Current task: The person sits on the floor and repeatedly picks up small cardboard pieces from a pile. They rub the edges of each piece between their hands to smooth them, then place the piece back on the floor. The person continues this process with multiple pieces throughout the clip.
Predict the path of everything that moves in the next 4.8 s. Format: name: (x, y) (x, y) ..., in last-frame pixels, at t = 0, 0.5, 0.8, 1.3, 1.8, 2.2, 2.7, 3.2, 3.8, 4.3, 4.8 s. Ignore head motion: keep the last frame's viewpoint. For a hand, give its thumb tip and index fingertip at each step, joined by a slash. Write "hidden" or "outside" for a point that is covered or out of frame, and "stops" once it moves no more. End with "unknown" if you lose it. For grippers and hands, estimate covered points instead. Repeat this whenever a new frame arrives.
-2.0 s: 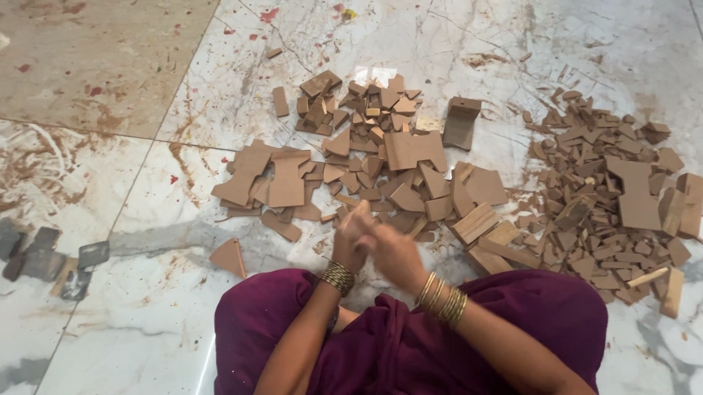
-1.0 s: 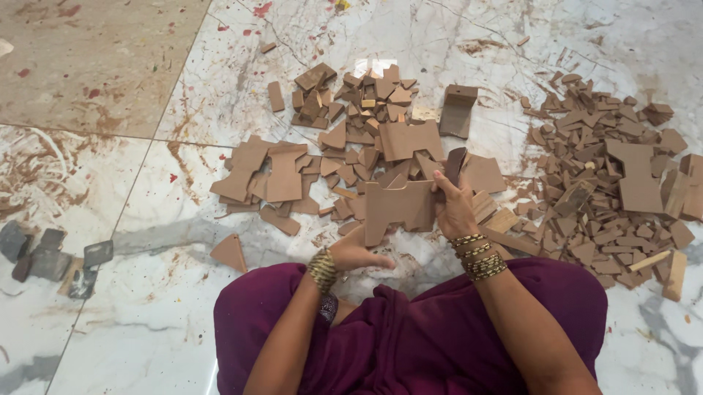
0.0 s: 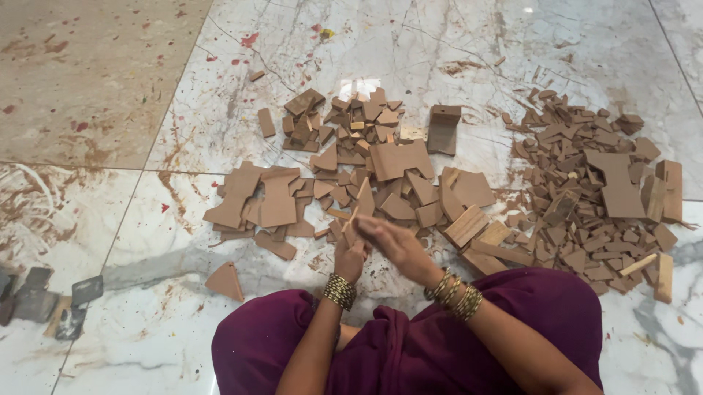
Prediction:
flat brown board with notched edges: (361, 208) (382, 211) (385, 212) (384, 212) (378, 212) (371, 213) (379, 228) (386, 212) (271, 187) (258, 180) (258, 179)
dark folded sandpaper: (368, 226) (365, 225) (363, 235) (370, 218) (363, 235) (354, 237) (388, 195) (417, 185) (476, 178) (469, 184) (501, 169)
left hand: (364, 227)/(365, 236) (380, 245)/(383, 231) (375, 250)/(380, 232) (376, 245)/(377, 240) (381, 248)/(380, 245) (376, 242)/(376, 239) (382, 240)/(381, 218) (378, 236)/(381, 226) (257, 180)/(277, 187) (233, 178)/(235, 182) (252, 176)/(234, 182)
right hand: (376, 233)/(361, 217) (370, 232)/(363, 212) (373, 236)/(363, 224) (377, 227)/(371, 210) (365, 247)/(361, 223) (364, 239)/(353, 219) (393, 203)/(390, 177) (432, 179)/(420, 170) (493, 168)/(471, 165) (482, 173)/(462, 183) (484, 169)/(489, 164)

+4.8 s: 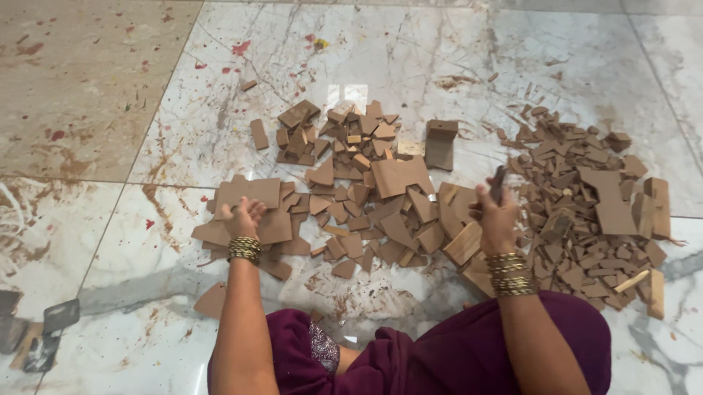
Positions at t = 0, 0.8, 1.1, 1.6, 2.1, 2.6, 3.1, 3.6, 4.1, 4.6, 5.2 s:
long flat brown board with a ridge: (402, 177) (402, 177) (402, 177) (402, 177) (402, 177) (411, 175) (412, 177) (382, 219) (375, 239) (378, 237) (381, 244)
dark folded sandpaper: (498, 184) (445, 206) (448, 215) (440, 209) (421, 208) (421, 210) (425, 209) (428, 204) (427, 219) (409, 216) (400, 212)
left hand: (243, 190)/(224, 194) (304, 198)/(276, 178) (306, 199)/(282, 178) (308, 203)/(286, 181) (396, 201)/(382, 158) (400, 198)/(399, 170) (393, 179)/(385, 171) (360, 216)/(368, 209) (306, 218)/(373, 213) (345, 234)/(377, 222) (348, 234)/(367, 229)
right hand: (482, 184)/(485, 179) (439, 222)/(455, 202) (444, 232)/(460, 209) (431, 223)/(446, 202) (417, 225)/(433, 206) (418, 220)/(433, 205) (419, 219)/(433, 202) (413, 210)/(417, 201) (410, 226)/(414, 219) (410, 219)/(412, 207) (389, 227)/(398, 202)

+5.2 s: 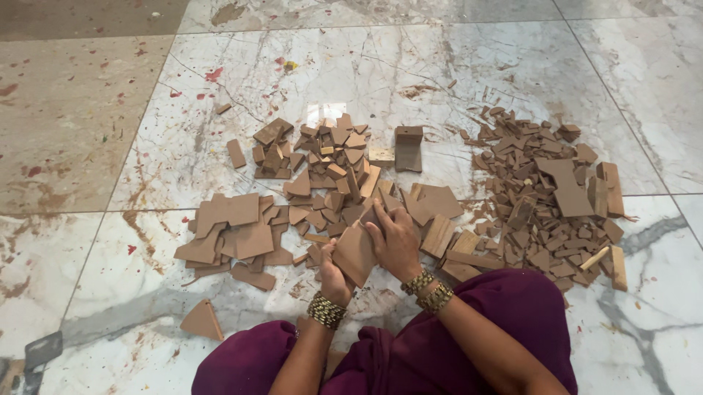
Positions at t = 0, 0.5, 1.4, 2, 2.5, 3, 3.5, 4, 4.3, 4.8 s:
long flat brown board with a ridge: (359, 247) (362, 242) (361, 244) (346, 243) (348, 233) (337, 242) (355, 243) (360, 241) (353, 224) (359, 229)
dark folded sandpaper: (373, 214) (362, 229) (365, 216) (352, 230) (351, 231) (347, 226) (367, 217) (366, 222) (345, 232) (346, 241)
left hand: (329, 242)/(347, 235) (358, 250)/(364, 241) (358, 252)/(364, 238) (342, 252)/(328, 238) (344, 253)/(352, 236) (347, 247)/(345, 229) (341, 246)/(355, 227) (360, 255)/(361, 224) (357, 246)/(355, 231) (361, 257)/(361, 242)
right hand: (365, 229)/(371, 205) (367, 227)/(364, 212) (374, 214)/(364, 206) (352, 250)/(346, 220) (355, 247)/(348, 222) (356, 245)/(347, 219) (377, 224)/(369, 205) (372, 232)/(365, 209) (350, 247)/(343, 221) (352, 253)/(344, 232)

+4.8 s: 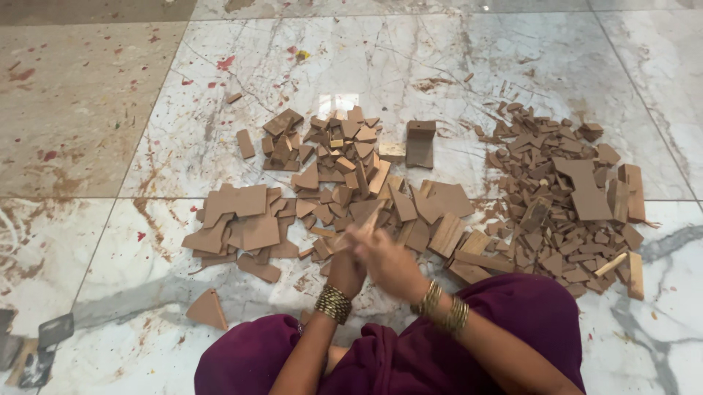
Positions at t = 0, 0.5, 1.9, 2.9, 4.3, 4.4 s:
long flat brown board with a ridge: (366, 225) (357, 230) (365, 235) (374, 248) (368, 241) (352, 227)
dark folded sandpaper: (353, 237) (340, 249) (380, 208) (370, 215) (361, 216) (349, 228)
left hand: (367, 253)/(367, 237) (368, 249)/(364, 231) (362, 251)/(370, 222) (388, 261)/(381, 231) (368, 248)/(362, 225) (358, 242)/(358, 220)
right hand: (358, 250)/(351, 227) (347, 269)/(334, 240) (384, 217)/(369, 213) (376, 232)/(368, 203) (370, 235)/(357, 219) (359, 247)/(348, 242)

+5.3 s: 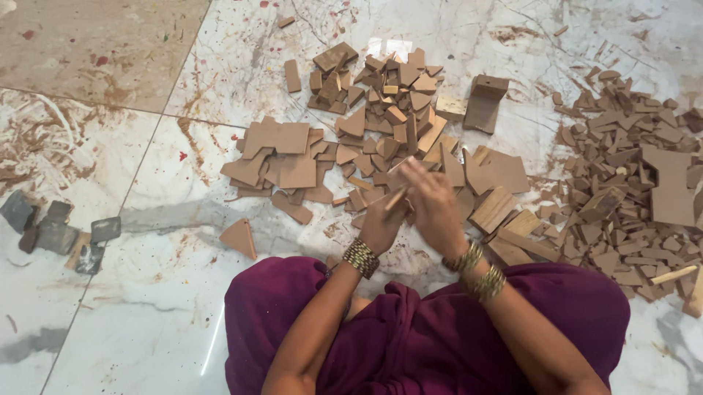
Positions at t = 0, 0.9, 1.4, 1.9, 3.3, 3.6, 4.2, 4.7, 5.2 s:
long flat brown board with a ridge: (395, 201) (383, 199) (407, 204) (405, 202) (405, 183) (407, 182) (401, 194) (391, 183) (381, 175)
dark folded sandpaper: (402, 172) (420, 193) (447, 175) (430, 167) (387, 199) (383, 199) (391, 189) (369, 208) (389, 203)
left hand: (405, 205)/(406, 192) (345, 176)/(378, 165) (393, 203)/(411, 188) (394, 217)/(402, 198) (398, 207)/(401, 187) (399, 213)/(399, 211) (402, 213)/(399, 198) (398, 215)/(396, 212) (377, 200)/(379, 175)
right hand: (408, 193)/(396, 173) (417, 209)/(412, 185) (445, 189)/(441, 154) (427, 188)/(432, 156) (399, 210)/(385, 186) (394, 217)/(387, 187) (392, 212)/(385, 187) (387, 215)/(379, 187) (404, 217)/(387, 195)

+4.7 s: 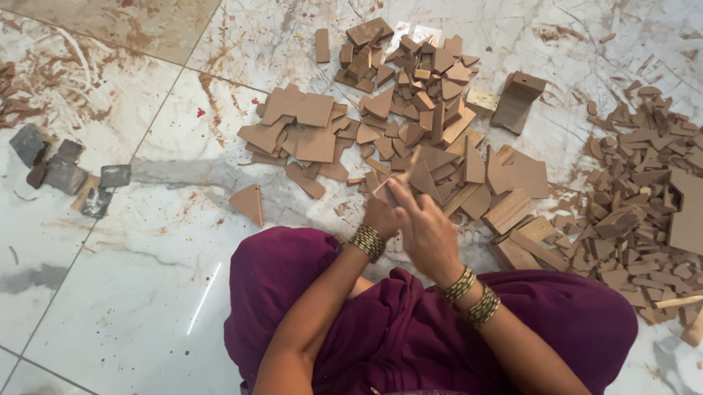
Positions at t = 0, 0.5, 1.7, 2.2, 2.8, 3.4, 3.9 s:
long flat brown board with a ridge: (409, 171) (400, 161) (424, 178) (414, 181) (410, 187) (420, 179) (426, 182)
dark folded sandpaper: (387, 191) (407, 189) (420, 195) (422, 167) (426, 166) (468, 159) (464, 167)
left hand: (410, 204)/(409, 200) (393, 186)/(399, 161) (408, 209)/(417, 188) (411, 204)/(421, 185) (409, 198)/(415, 191) (393, 181)/(405, 186) (424, 219)/(394, 159)
right hand: (405, 201)/(400, 172) (422, 205)/(407, 180) (435, 189)/(412, 191) (440, 180)/(439, 153) (437, 177)/(438, 149) (476, 168)/(455, 165) (454, 182)/(453, 165)

